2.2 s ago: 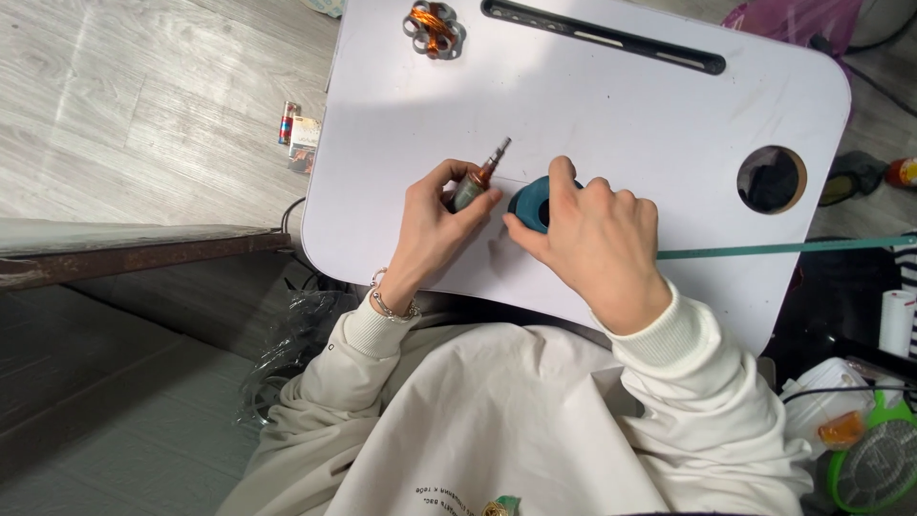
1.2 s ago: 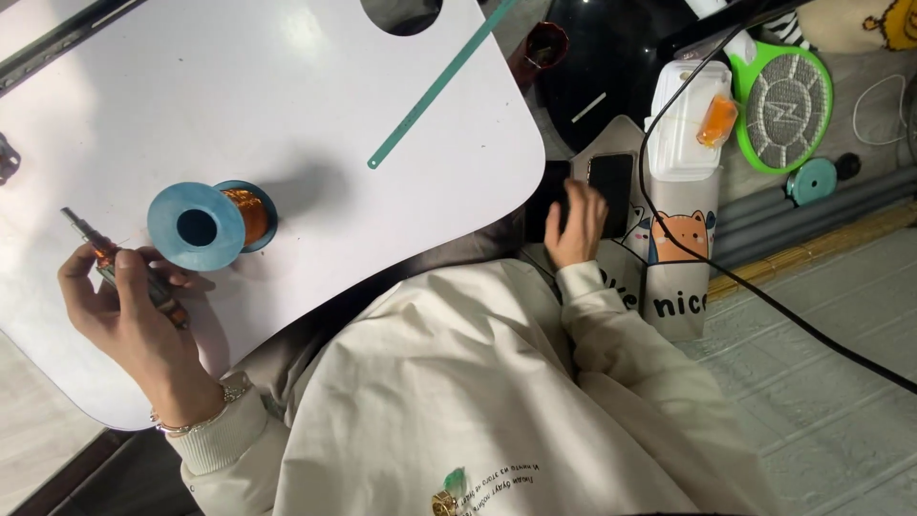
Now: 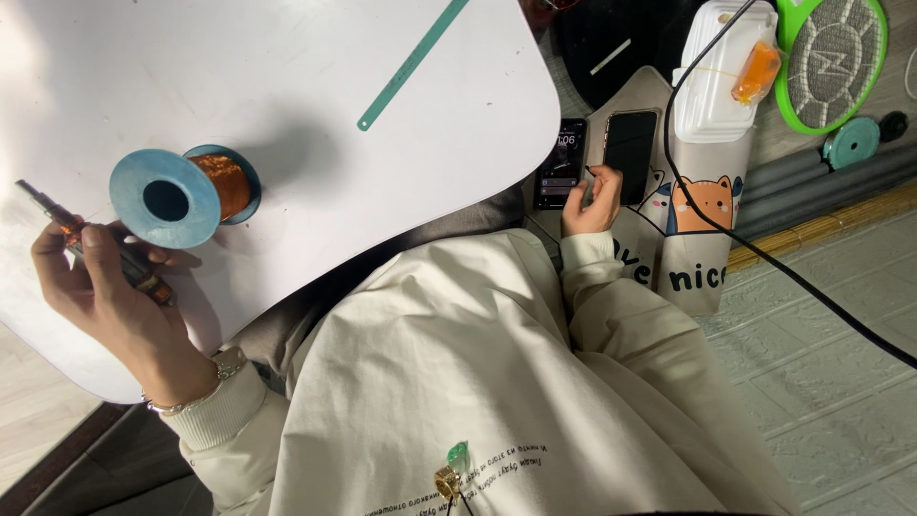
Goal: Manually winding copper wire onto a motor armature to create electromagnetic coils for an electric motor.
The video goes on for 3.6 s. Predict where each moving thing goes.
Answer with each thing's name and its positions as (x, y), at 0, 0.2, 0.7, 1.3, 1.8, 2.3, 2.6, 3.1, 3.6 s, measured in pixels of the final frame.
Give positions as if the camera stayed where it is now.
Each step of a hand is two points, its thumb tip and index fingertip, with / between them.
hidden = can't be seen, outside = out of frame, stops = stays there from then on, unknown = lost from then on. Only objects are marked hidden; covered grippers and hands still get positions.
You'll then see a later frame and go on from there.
metal motor armature with copper windings: (92, 241) (117, 231) (115, 227) (113, 241) (106, 239) (115, 224) (120, 225) (97, 197) (122, 202)
blue spool of copper wire: (188, 193) (188, 193) (188, 193) (180, 198) (194, 197) (177, 196) (177, 198) (132, 185) (128, 185)
left hand: (88, 226)/(77, 220) (118, 215)/(101, 213) (103, 229)/(130, 208) (110, 240)/(111, 207) (114, 236)/(88, 207) (136, 221)/(101, 203) (150, 212)/(110, 196) (127, 198)/(91, 174) (152, 195)/(122, 175)
right hand: (585, 188)/(592, 169) (579, 160)/(576, 151) (282, 228)/(152, 185) (204, 235)/(147, 141) (206, 231)/(182, 153) (188, 231)/(162, 166) (215, 237)/(130, 180) (189, 226)/(49, 160) (171, 228)/(107, 146)

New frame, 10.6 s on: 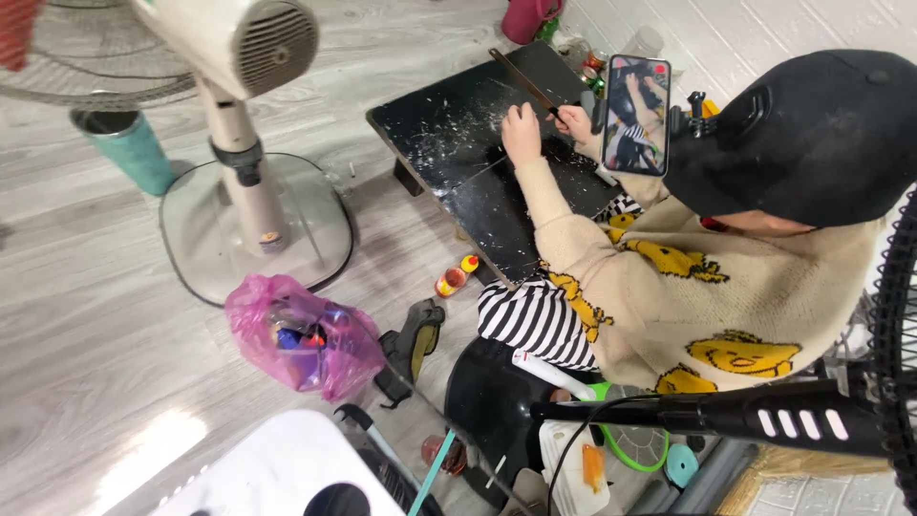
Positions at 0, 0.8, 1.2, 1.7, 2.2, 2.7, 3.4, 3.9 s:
right hand: (525, 111)/(523, 113) outside outside outside outside outside outside outside

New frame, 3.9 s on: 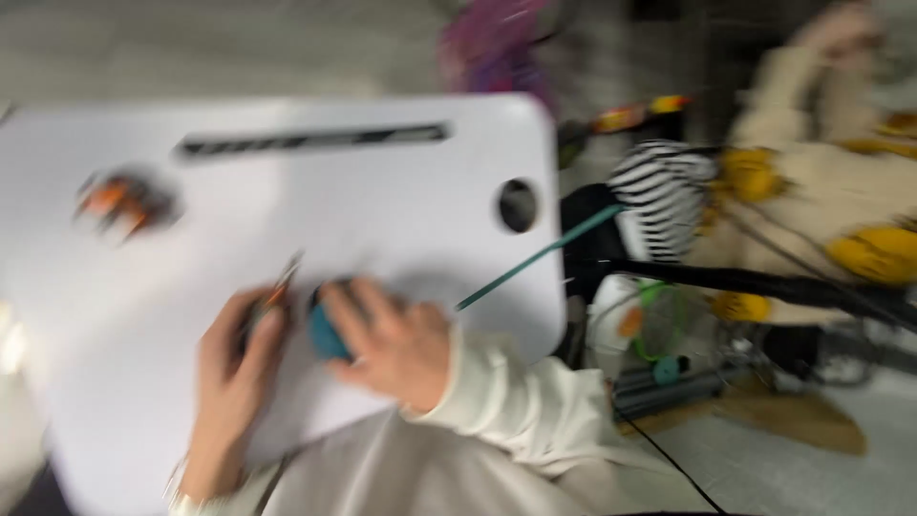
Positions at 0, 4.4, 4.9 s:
metal motor armature with copper windings: (266, 307) (293, 310) (327, 329)
blue spool of copper wire: (334, 321) (351, 337) (371, 324)
left hand: (276, 320)/(285, 299) (293, 306)/(309, 301) (350, 333)/(346, 317)
right hand: (335, 364)/(324, 283) (355, 364)/(349, 301) (343, 352)/(377, 294)

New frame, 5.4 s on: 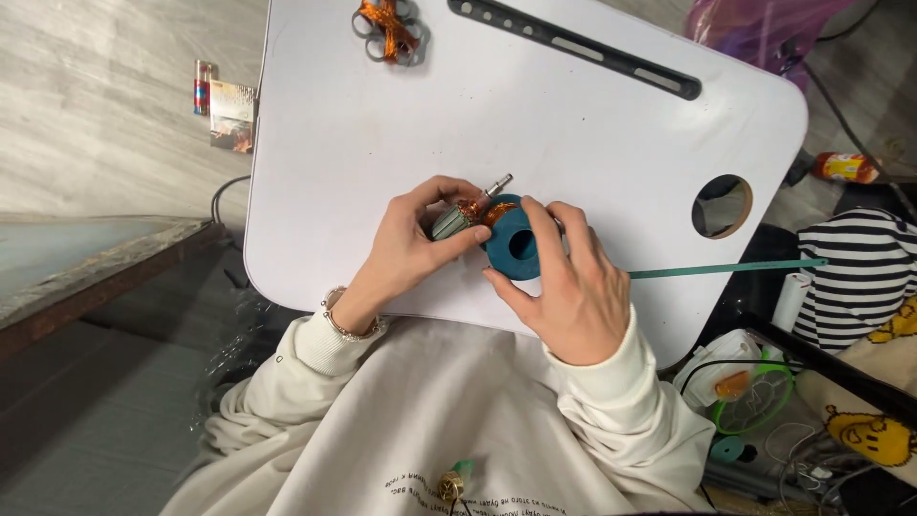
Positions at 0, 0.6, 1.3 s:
metal motor armature with copper windings: (458, 218) (459, 220) (442, 201)
left hand: (488, 233)/(480, 193) (484, 239)/(478, 205) (457, 210)/(459, 185)
right hand: (490, 270)/(527, 202) (483, 262)/(550, 216) (498, 275)/(515, 202)

